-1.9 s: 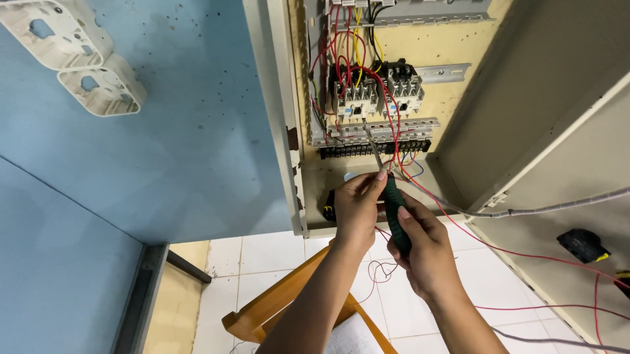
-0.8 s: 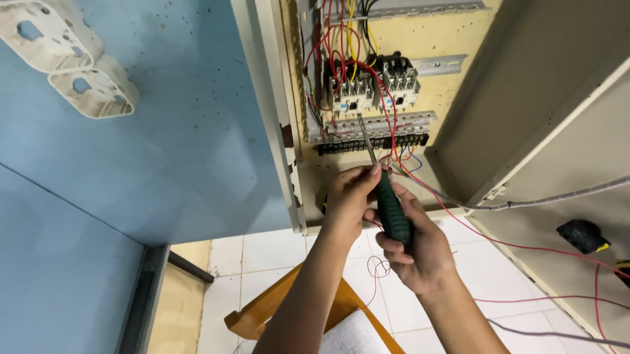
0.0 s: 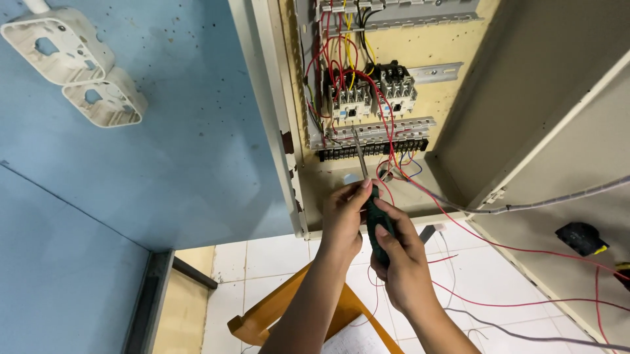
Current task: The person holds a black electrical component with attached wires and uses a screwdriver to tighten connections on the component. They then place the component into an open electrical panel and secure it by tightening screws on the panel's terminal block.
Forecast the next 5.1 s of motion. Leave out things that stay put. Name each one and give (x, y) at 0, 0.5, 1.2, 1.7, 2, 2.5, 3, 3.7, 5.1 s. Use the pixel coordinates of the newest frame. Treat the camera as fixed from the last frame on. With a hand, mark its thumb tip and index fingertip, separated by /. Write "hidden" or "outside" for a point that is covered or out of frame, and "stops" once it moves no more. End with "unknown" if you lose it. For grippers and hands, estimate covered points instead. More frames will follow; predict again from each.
green-handled screwdriver: (372, 197) (371, 192) (371, 197) (376, 189) (372, 199) (365, 196) (364, 197) (358, 195) (352, 196)
left hand: (369, 181)/(375, 185) (367, 172)/(373, 175) (376, 176)/(377, 181) (371, 176)/(375, 175) (371, 183)/(375, 188) (366, 177)/(368, 182) (366, 172)/(364, 189) (355, 172)/(362, 180) (345, 221)/(317, 200)
right hand: (380, 231)/(375, 202) (379, 221)/(373, 194) (364, 222)/(373, 201) (371, 217)/(377, 197) (368, 236)/(370, 207) (363, 226)/(365, 202) (376, 216)/(367, 196) (369, 210)/(357, 219) (347, 221)/(361, 199)

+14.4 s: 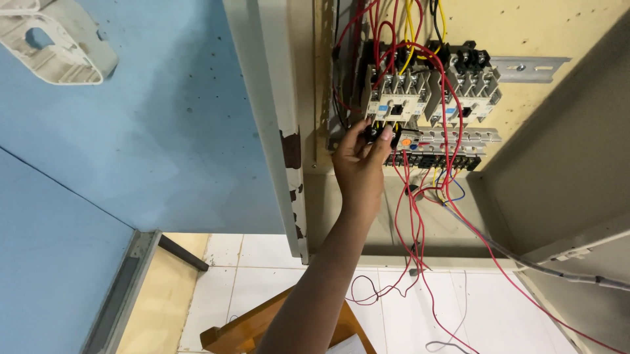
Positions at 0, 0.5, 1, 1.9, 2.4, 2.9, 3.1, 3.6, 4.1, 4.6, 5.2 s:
green-handled screwdriver: hidden hidden (376, 318) (366, 236) stops

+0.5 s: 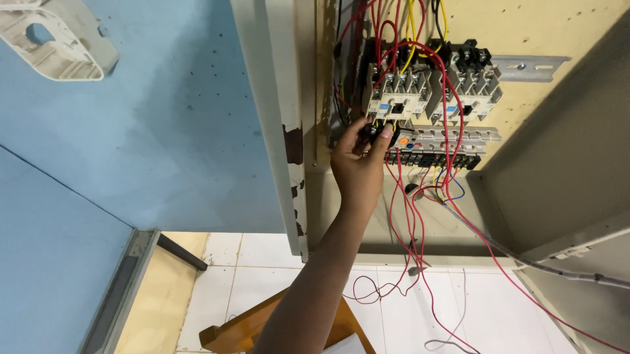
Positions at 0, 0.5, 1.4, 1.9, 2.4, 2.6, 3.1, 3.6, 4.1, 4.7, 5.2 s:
green-handled screwdriver: hidden (376, 317) (366, 234) stops

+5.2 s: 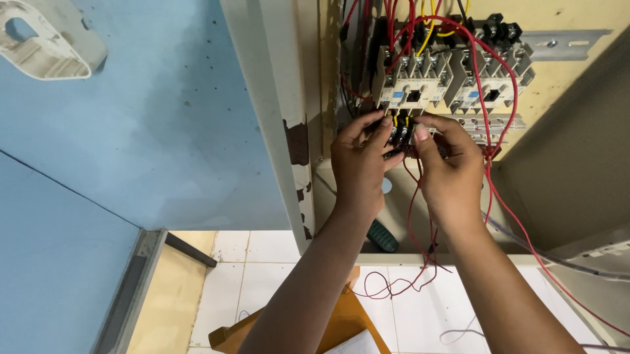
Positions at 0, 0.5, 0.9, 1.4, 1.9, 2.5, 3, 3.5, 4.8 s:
left hand: (390, 117)/(384, 112) (390, 116)/(386, 112) (390, 117)/(385, 112) (391, 118)/(387, 113) (389, 118)/(385, 111) (388, 114)/(384, 110) (399, 118)/(387, 109) (400, 121)/(382, 110) (402, 122)/(385, 110)

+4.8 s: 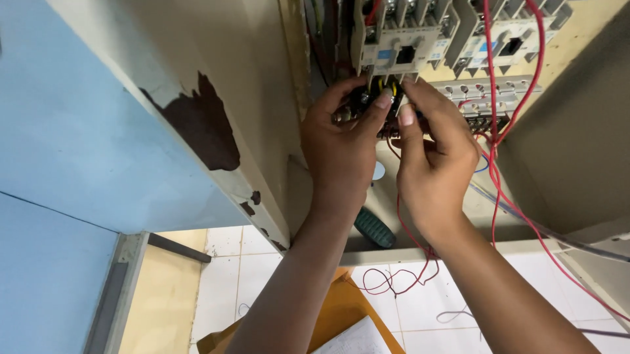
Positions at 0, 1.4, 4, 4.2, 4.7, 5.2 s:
green-handled screwdriver: (364, 221) (364, 221) (515, 320) (506, 258) (490, 226) (494, 228)
right hand: (411, 105)/(407, 87) (410, 100)/(404, 79) outside (509, 345)/(561, 293) (488, 313)/(535, 259) (489, 318)/(539, 265)

